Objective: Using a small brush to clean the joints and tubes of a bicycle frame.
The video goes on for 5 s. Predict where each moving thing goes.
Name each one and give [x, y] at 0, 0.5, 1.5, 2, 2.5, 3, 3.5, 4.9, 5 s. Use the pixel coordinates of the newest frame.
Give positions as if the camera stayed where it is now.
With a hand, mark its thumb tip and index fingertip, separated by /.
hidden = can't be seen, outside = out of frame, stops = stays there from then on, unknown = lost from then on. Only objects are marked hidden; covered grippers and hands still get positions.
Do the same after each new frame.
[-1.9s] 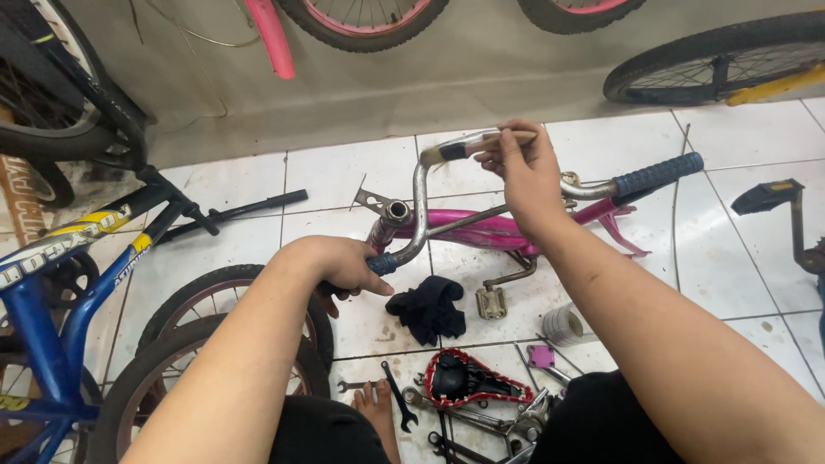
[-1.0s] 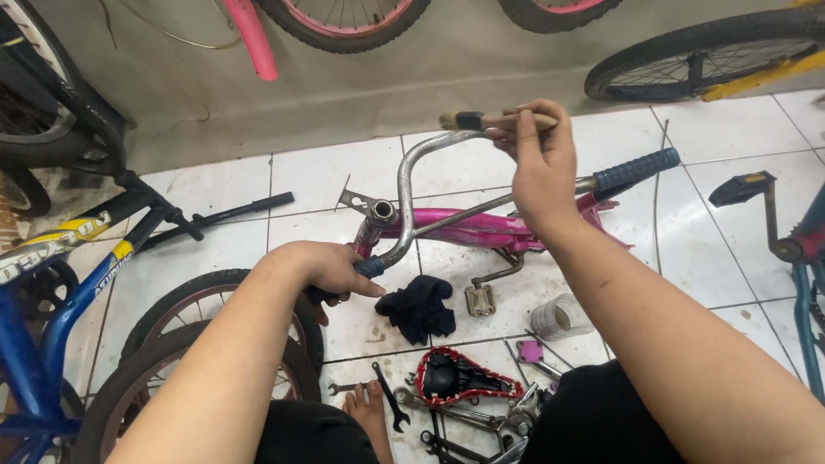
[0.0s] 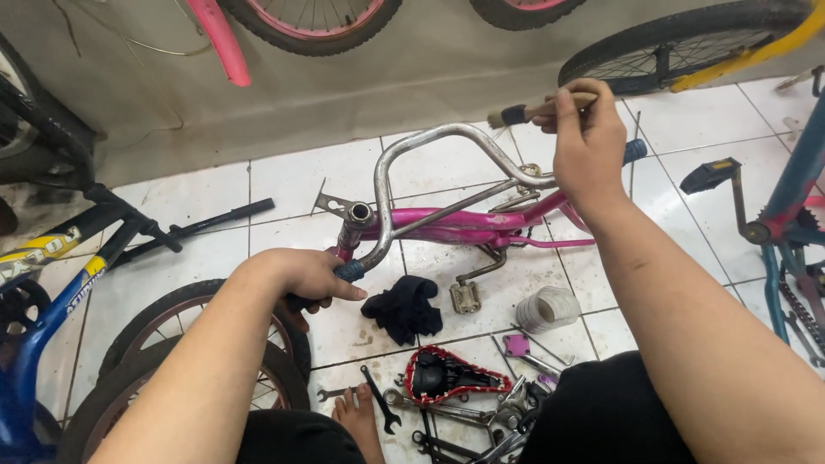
small wooden-handled brush: [539, 110] [550, 127] [570, 149] [571, 152] [583, 151] [523, 166] [527, 161] [451, 208] [475, 191]
right hand: [564, 93]/[561, 91] [569, 109]/[570, 108] [594, 121]/[588, 122] [592, 131]/[587, 131] [607, 122]/[601, 124] [543, 145]/[540, 141] [536, 143]/[537, 140] [469, 186]/[469, 182] [483, 176]/[483, 171]

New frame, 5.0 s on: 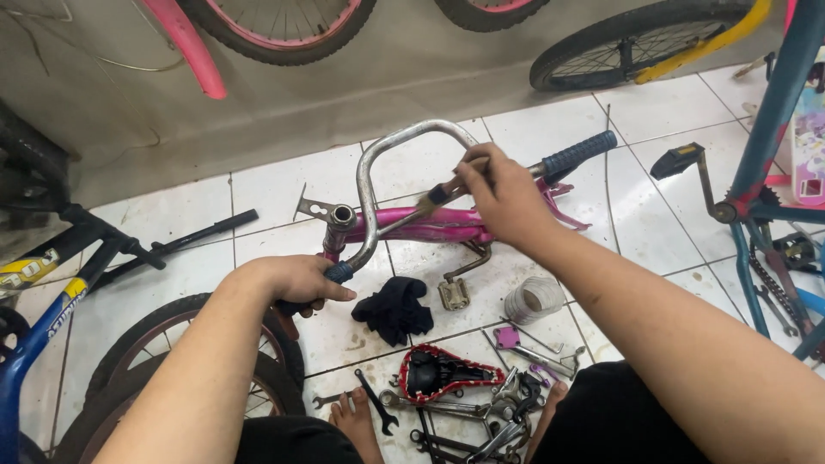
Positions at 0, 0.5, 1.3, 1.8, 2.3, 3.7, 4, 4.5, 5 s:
small wooden-handled brush: [452, 186] [489, 172] [537, 124] [500, 117] [459, 134] [432, 161] [436, 162] [410, 168] [383, 224]
right hand: [459, 171]/[459, 166] [503, 150]/[502, 147] [554, 103]/[553, 102] [517, 103]/[517, 99] [450, 133]/[450, 125] [445, 159]/[436, 153] [449, 161]/[440, 155] [427, 170]/[416, 164] [395, 210]/[382, 212]

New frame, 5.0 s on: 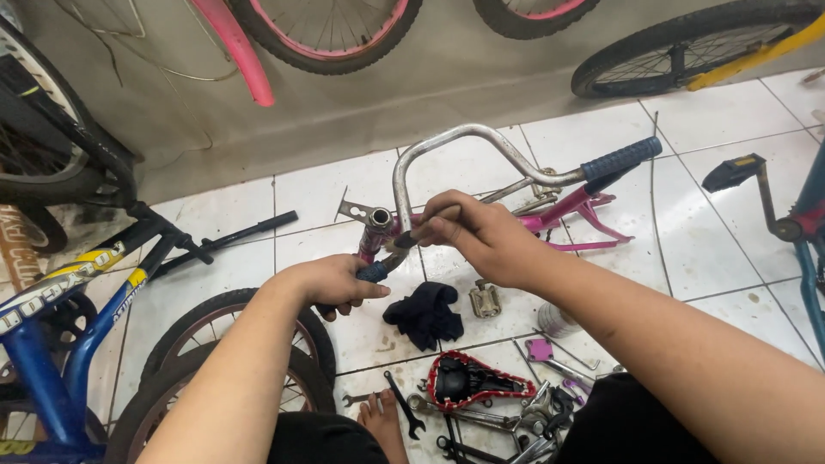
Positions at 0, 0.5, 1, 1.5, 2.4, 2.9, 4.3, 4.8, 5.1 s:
small wooden-handled brush: [421, 231] [451, 197] [478, 204] [510, 182] [552, 161] [596, 157] [434, 164] [447, 160] [435, 189]
right hand: [433, 217]/[421, 218] [456, 187]/[450, 183] [482, 178]/[481, 177] [519, 164]/[516, 156] [560, 146]/[559, 137] [601, 130]/[605, 129] [447, 165]/[437, 155] [465, 166]/[457, 159] [458, 170]/[449, 166]

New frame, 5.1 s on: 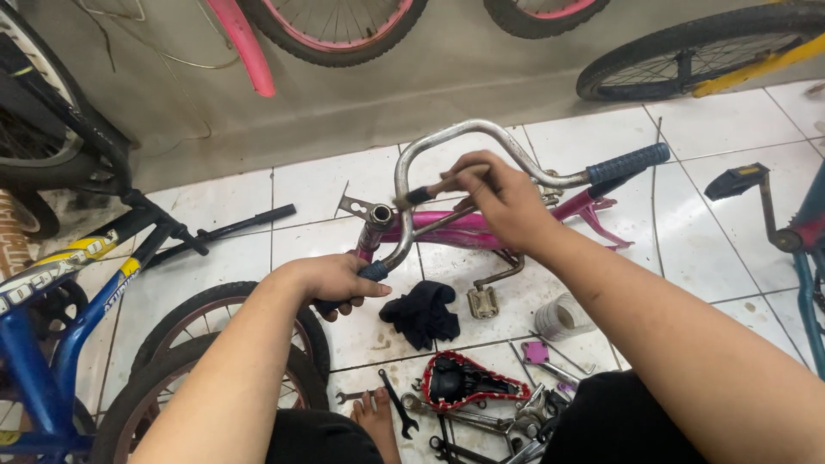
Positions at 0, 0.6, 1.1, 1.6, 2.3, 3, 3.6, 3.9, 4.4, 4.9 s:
small wooden-handled brush: [438, 188] [438, 215] [442, 215] [434, 220] [474, 181] [476, 211] [514, 185] [546, 169] [539, 173] [541, 173]
right hand: [462, 170]/[454, 165] [447, 203]/[437, 202] [449, 199]/[441, 196] [447, 197]/[440, 197] [483, 155]/[477, 159] [489, 186]/[484, 184] [539, 161]/[531, 160] [561, 149]/[561, 146] [560, 153]/[555, 153] [553, 157]/[549, 154]

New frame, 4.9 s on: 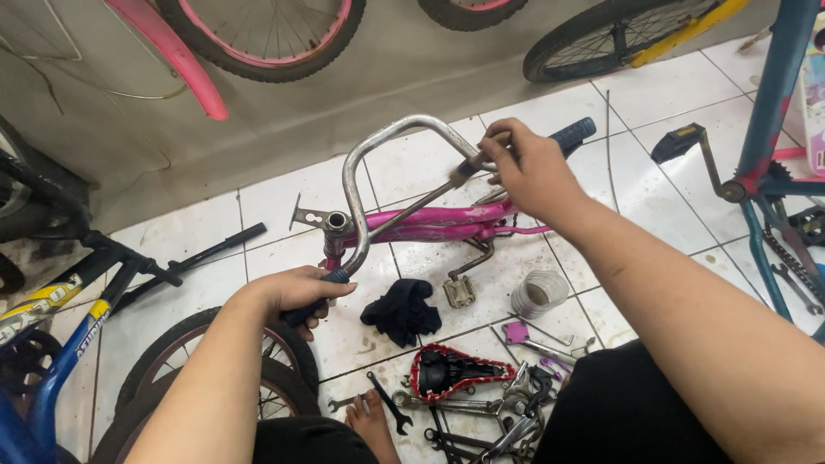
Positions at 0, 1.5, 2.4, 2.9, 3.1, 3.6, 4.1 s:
small wooden-handled brush: [478, 160] [550, 124] [542, 138] [541, 117] [532, 135] [503, 138] [462, 129]
right hand: [485, 144]/[484, 141] [562, 101]/[561, 103] [543, 113]/[543, 122] [546, 103]/[545, 102] [537, 111]/[541, 112] [510, 121]/[511, 120] [475, 121]/[476, 119]

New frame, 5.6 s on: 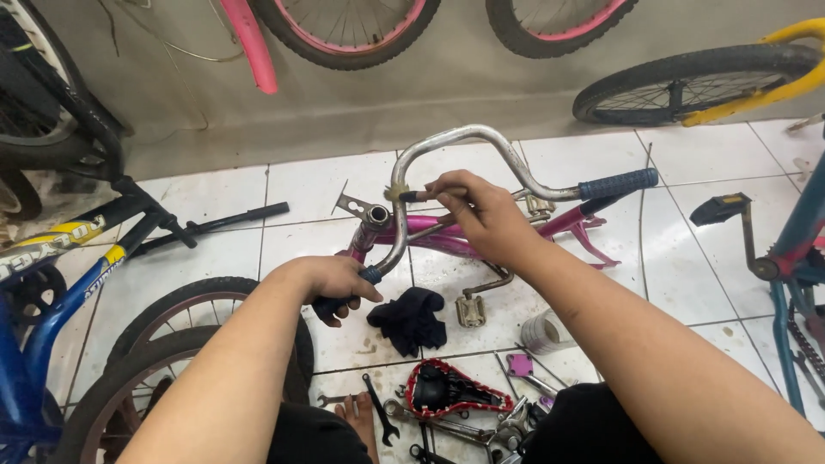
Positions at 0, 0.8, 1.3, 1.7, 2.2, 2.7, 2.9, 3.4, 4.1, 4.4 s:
small wooden-handled brush: [427, 195] [430, 214] [422, 218] [401, 247] [415, 232] [420, 231] [441, 222] [448, 209] [482, 202] [526, 168]
left hand: [377, 301]/[370, 294] [373, 296]/[369, 290] [367, 283]/[365, 278] [369, 281]/[367, 280] [373, 281]/[367, 282] stops
right hand: [444, 191]/[438, 190] [446, 204]/[438, 200] [438, 217]/[428, 210] [404, 248]/[395, 241] [425, 213]/[418, 210] [429, 203]/[426, 207] [446, 200]/[445, 201] [456, 191]/[453, 189] [491, 184]/[490, 176] [547, 150]/[546, 147]

